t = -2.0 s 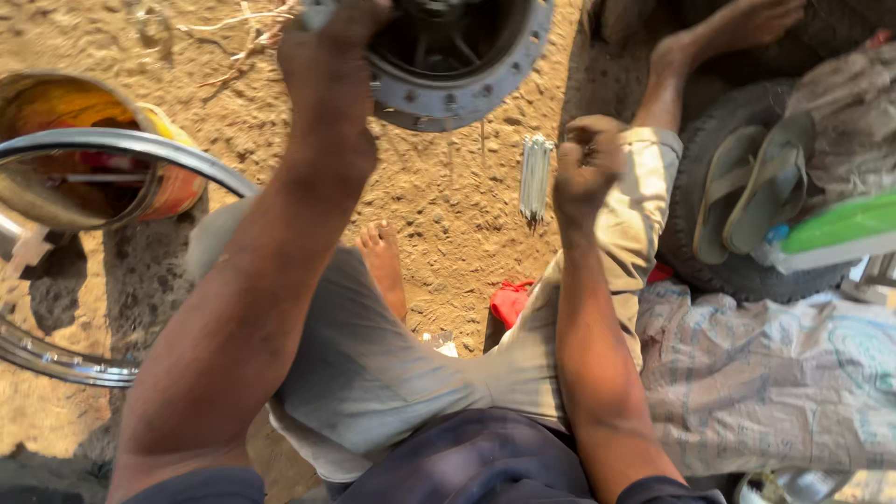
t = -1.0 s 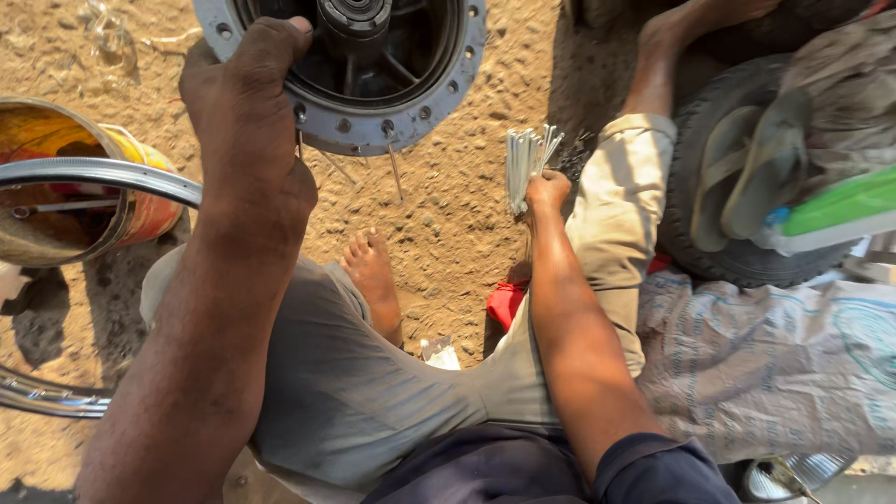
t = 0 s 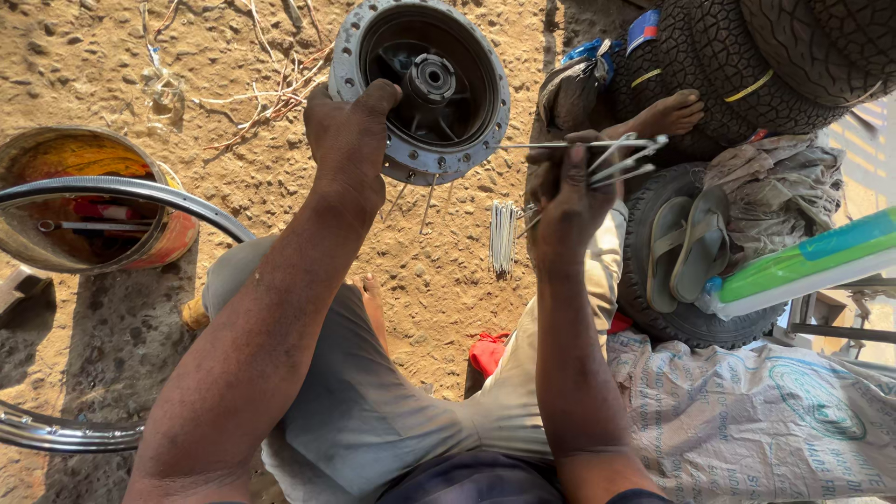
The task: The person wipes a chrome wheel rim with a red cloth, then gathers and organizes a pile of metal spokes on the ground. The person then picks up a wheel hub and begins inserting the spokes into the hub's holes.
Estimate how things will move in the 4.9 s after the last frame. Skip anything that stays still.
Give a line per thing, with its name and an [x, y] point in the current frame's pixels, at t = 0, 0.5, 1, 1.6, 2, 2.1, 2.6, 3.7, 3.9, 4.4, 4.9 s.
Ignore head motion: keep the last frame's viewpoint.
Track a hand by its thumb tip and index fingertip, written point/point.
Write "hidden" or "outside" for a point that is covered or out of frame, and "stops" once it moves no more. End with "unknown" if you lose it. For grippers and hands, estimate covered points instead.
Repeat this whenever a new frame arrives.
round metal wheel hub: [421, 88] [425, 95] [426, 91] [426, 89] [429, 94] [430, 88] [436, 100] [438, 105] [445, 106] [453, 121] [452, 121]
handful of metal spokes: [594, 171] [491, 131] [551, 192] [606, 153] [533, 173] [536, 209] [571, 154] [604, 115] [573, 117] [537, 136] [590, 159]
left hand: [395, 94]/[366, 84] [401, 96]/[370, 86] [395, 91]/[384, 78] [392, 91]/[391, 83] [395, 90]/[395, 82] [395, 91]/[395, 84] [401, 99]/[399, 93] [409, 100]/[391, 88] [415, 108]/[390, 95] [427, 115]/[403, 101] [429, 118]/[401, 99]
right hand: [577, 149]/[568, 144] [484, 141]/[506, 145] [550, 190]/[535, 220] [596, 140]/[561, 143] [512, 162]/[529, 154] [516, 180]/[523, 183] [536, 159]/[526, 170] [604, 102]/[611, 93] [547, 101]/[549, 83] [536, 145]/[538, 131] [576, 148]/[578, 130]

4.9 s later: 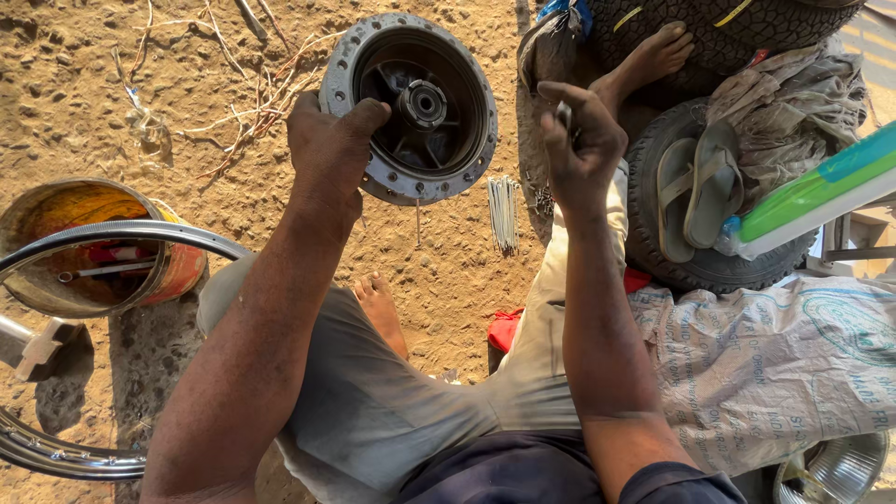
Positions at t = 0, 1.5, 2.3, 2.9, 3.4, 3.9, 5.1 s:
round metal wheel hub: [409, 108] [437, 71] [403, 77] [400, 75] [402, 80] [408, 85] [467, 134]
handful of metal spokes: [564, 118] [496, 182] [581, 126] [512, 135] [611, 116] hidden hidden
left hand: [382, 110]/[353, 96] [398, 92]/[391, 66] [354, 87]/[338, 82] [356, 86]/[336, 85] [358, 88]/[334, 83] [367, 92]/[336, 82] [420, 87]/[386, 71]
right hand: [544, 110]/[546, 89] [510, 114]/[492, 127] [690, 77]/[605, 141] [529, 82]/[483, 81] [676, 67]/[595, 76] [473, 57]/[465, 57] [538, 130]/[503, 116]

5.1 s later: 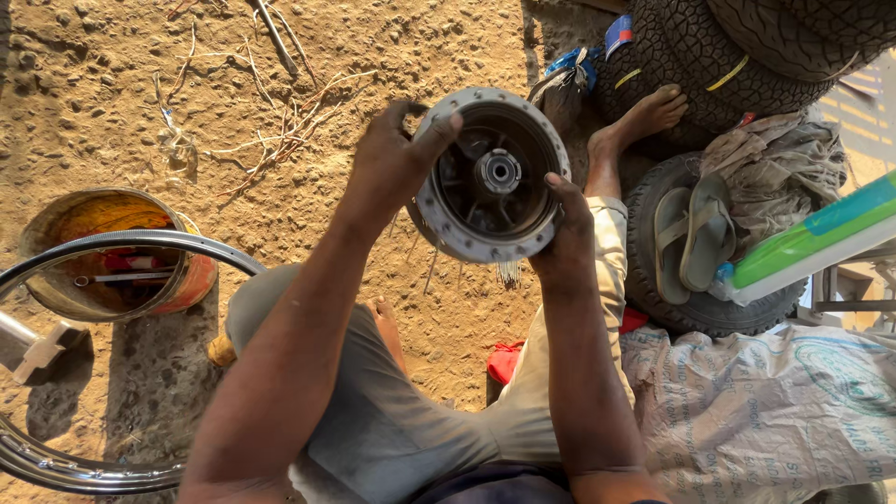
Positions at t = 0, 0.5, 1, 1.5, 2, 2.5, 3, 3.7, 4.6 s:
round metal wheel hub: [491, 174] [493, 131] [482, 153] [450, 114] [438, 110] [428, 114] [434, 119] [440, 124] [439, 134]
handful of metal spokes: [506, 251] [506, 251] [506, 251] [506, 251] [512, 239] [560, 199] [543, 197] [519, 191] [568, 164]
left hand: [457, 129]/[422, 112] [446, 125]/[430, 117] [431, 130]/[430, 131] [400, 112]/[408, 112] [394, 111]/[397, 108] [390, 112]/[373, 113] [400, 119]/[376, 119] [403, 120]/[380, 119] [419, 128]/[393, 124]
right hand: [557, 175]/[524, 161] [555, 158]/[571, 124] [585, 138]/[555, 127] [491, 251]/[521, 247] [509, 244]/[513, 246] [561, 194]/[561, 200] [544, 176]/[533, 171] [495, 198]/[502, 183] [630, 133]/[594, 144]

